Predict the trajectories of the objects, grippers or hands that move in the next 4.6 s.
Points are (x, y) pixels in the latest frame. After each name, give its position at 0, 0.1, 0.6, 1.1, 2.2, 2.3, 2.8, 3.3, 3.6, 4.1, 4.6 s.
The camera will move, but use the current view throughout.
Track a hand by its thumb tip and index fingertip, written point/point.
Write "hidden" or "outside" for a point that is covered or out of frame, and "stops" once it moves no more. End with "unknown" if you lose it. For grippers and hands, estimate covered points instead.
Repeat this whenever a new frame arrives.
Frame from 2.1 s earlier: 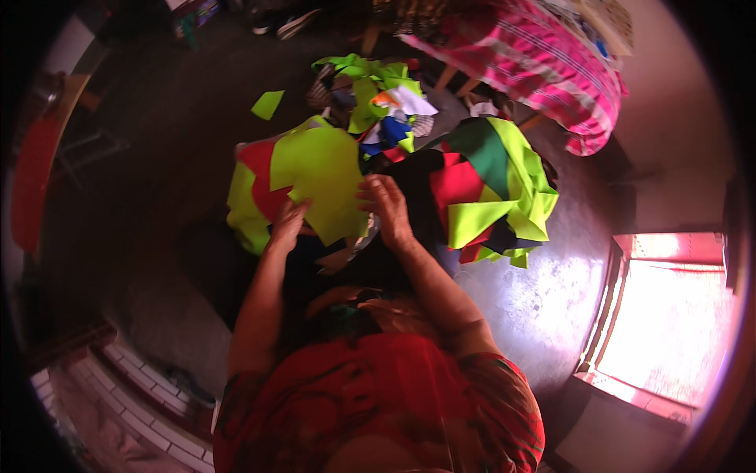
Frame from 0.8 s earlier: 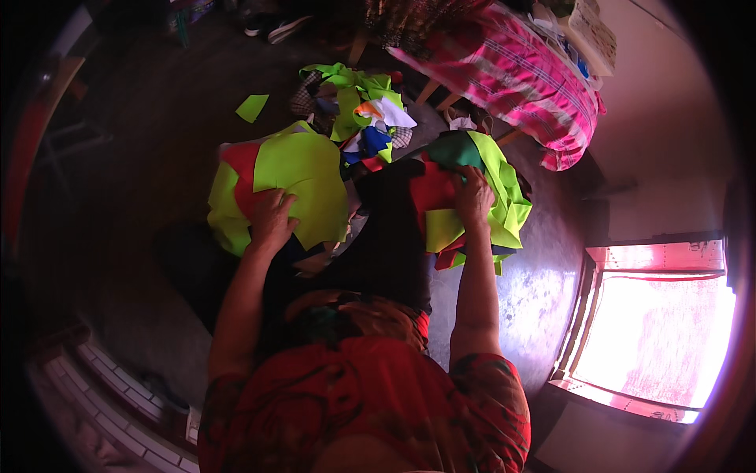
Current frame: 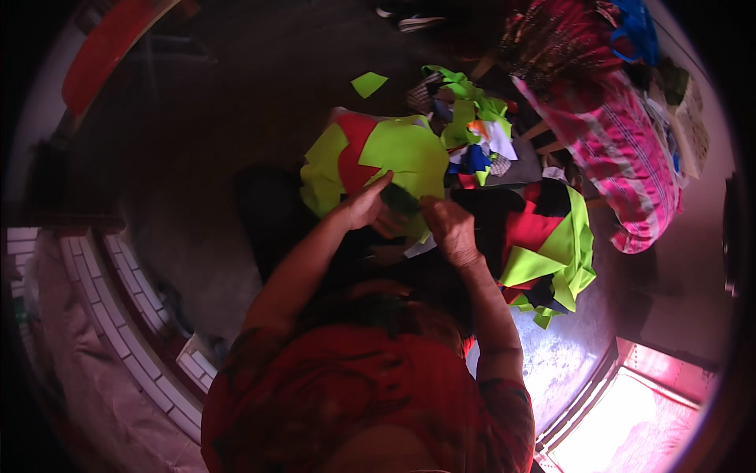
dark green fabric piece: (399, 201) (395, 210) (367, 171) (346, 162) stops
small neon yellow fabric piece: (575, 225) (575, 225) (575, 225) (575, 225) (575, 225) (575, 225) (575, 225) (580, 214) (596, 216) (417, 197) (355, 191)
left hand: (387, 171)/(407, 205) (395, 184)/(406, 198) (348, 163)/(352, 146) (318, 150)/(319, 135) (354, 180)/(357, 157) (354, 181)/(357, 158) (354, 181)/(358, 159) (356, 182)/(359, 160) (359, 181)/(361, 157) (380, 181)/(396, 182) (345, 182)/(349, 166)
right hand: (427, 211)/(426, 204) (410, 229)/(407, 219) (407, 232)/(403, 224) (410, 232)/(408, 224) (418, 234)/(416, 222) (447, 238)/(447, 225) (571, 238)/(593, 229) (583, 228)/(583, 229) (614, 215)/(608, 213) (455, 175)/(440, 167) (380, 196)/(374, 190)

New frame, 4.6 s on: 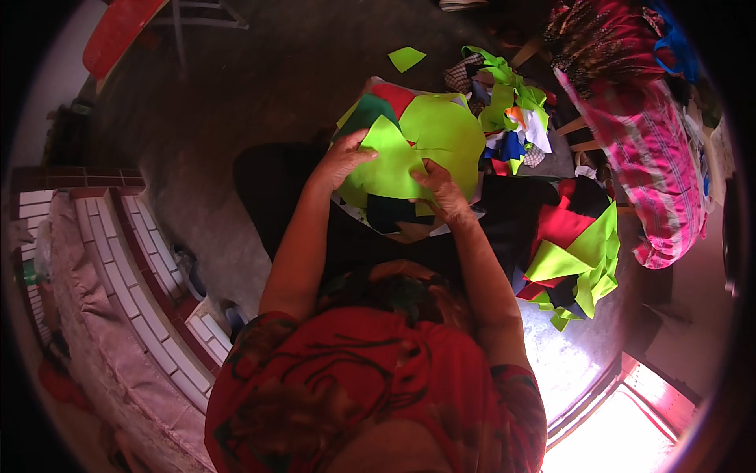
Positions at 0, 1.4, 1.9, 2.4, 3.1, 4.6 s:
small neon yellow fabric piece: (387, 163) (371, 179) (368, 177) (380, 180) (385, 169) (385, 169)
left hand: (378, 153)/(383, 137) (346, 160)/(338, 157) (339, 154)/(325, 142) (371, 151)/(366, 144) (380, 114)/(384, 105) unknown
right hand: (413, 171)/(407, 164) (413, 185)/(407, 177) (402, 190)/(396, 181) (393, 202)/(388, 182) (396, 202)/(389, 186) (388, 195)/(383, 182)

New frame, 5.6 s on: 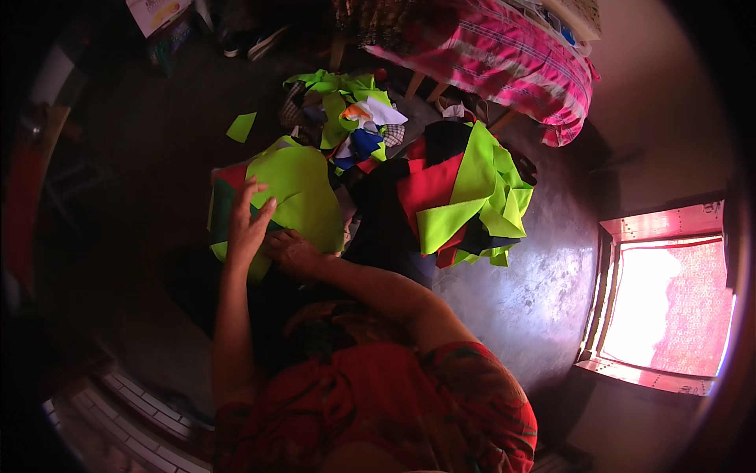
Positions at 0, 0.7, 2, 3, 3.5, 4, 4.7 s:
large neon yellow fabric piece: (508, 187) (508, 187) (513, 194) (292, 222) (287, 243) (275, 242) (274, 239)
left hand: (272, 205)/(265, 192) (269, 236)/(260, 213) (269, 236)/(261, 214) (238, 217)/(255, 211) (271, 237)/(270, 219) (254, 234)/(251, 213) (254, 237)/(252, 214)
right hand: (277, 263)/(267, 252) (482, 190)/(493, 172) (530, 200)/(527, 205) (313, 183)/(290, 186) (301, 216)/(293, 214) (310, 244)/(311, 225) (311, 223)/(313, 215)

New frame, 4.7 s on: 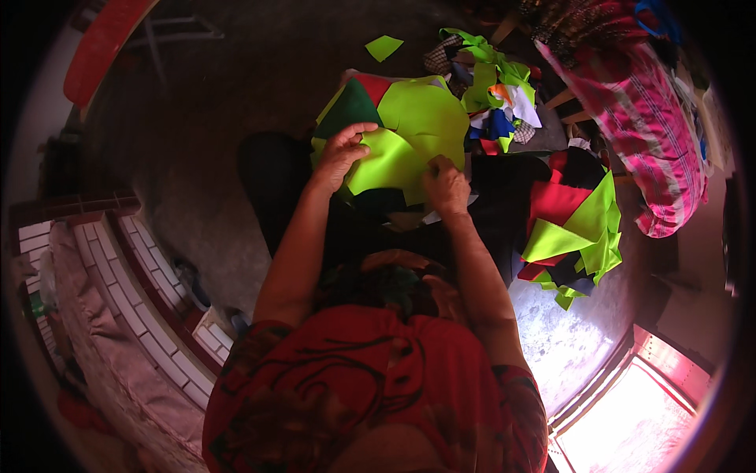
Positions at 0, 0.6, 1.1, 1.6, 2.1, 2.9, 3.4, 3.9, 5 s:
large neon yellow fabric piece: (390, 164) (412, 183) (406, 162) (407, 161) (419, 152) stops
long neon yellow fabric strip: (550, 240) (550, 240) (550, 240) (550, 240) (550, 240) (550, 240) (540, 243) (552, 200) (485, 194)
left hand: (370, 152)/(378, 129) (385, 201)/(395, 189) (391, 214)/(394, 192) (387, 213)/(386, 200) (383, 197)/(375, 194) (383, 197)/(374, 192) (385, 198)/(374, 192) (406, 197)/(400, 185) (413, 196)/(408, 181)
right hand: (429, 169)/(433, 162) (457, 156)/(454, 149) (412, 116)/(401, 100) (414, 161)/(415, 131) (392, 174)/(396, 141) (522, 206)/(536, 181) (540, 236)/(553, 222) (522, 206)/(535, 201) (512, 234)/(531, 205)

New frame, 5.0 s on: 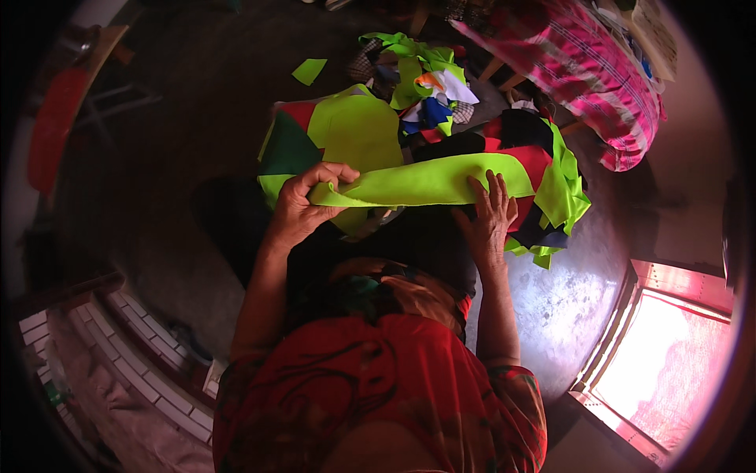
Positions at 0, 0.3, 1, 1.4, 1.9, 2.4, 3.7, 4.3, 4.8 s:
long neon yellow fabric strip: (423, 182) (382, 183) (327, 113) stops
left hand: (348, 205)/(338, 193) (294, 198)/(284, 182) (246, 126)/(242, 118) (259, 130)/(252, 125) (259, 131)/(243, 116) (291, 159)/(287, 134) (272, 161)/(269, 144) stops
right hand: (465, 212)/(474, 179) (480, 196)/(476, 180) (418, 102)/(419, 101) (417, 97)/(425, 103) (415, 107)/(424, 86) (359, 147)/(357, 111) (537, 212)/(554, 189) (545, 206)/(555, 181) (510, 202)/(520, 180)

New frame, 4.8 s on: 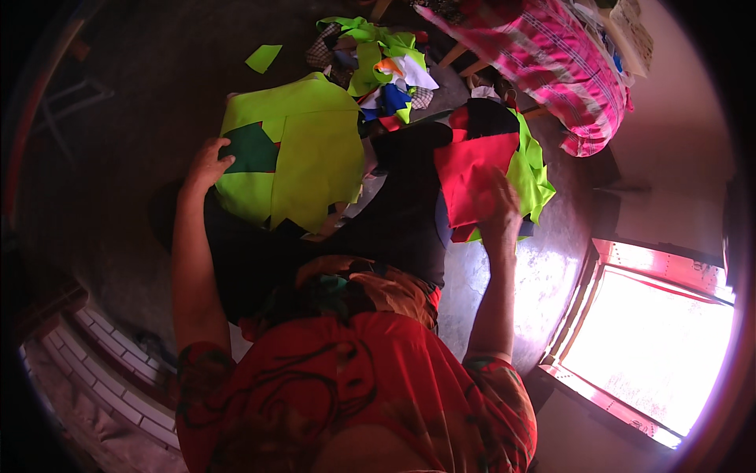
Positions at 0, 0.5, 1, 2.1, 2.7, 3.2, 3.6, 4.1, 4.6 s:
red fabric piece: (472, 175) (481, 162) (422, 165) (259, 157) (254, 155) (258, 155) (256, 152) (250, 155) (248, 154)
left hand: (232, 158)/(227, 141) (234, 158)/(228, 142) (242, 140)/(241, 129) (235, 145)/(231, 135) (222, 142)/(219, 129) (233, 154)/(231, 150) (228, 142)/(226, 139) (222, 134)/(223, 132) (225, 130)/(224, 129)
right hand: (478, 193)/(489, 172) (449, 177)/(457, 169) (459, 146)/(450, 143) (293, 164)/(293, 125) (281, 176)/(293, 134) (282, 173)/(299, 146) (284, 168)/(290, 161) (275, 178)/(280, 184) (264, 181)/(268, 175)

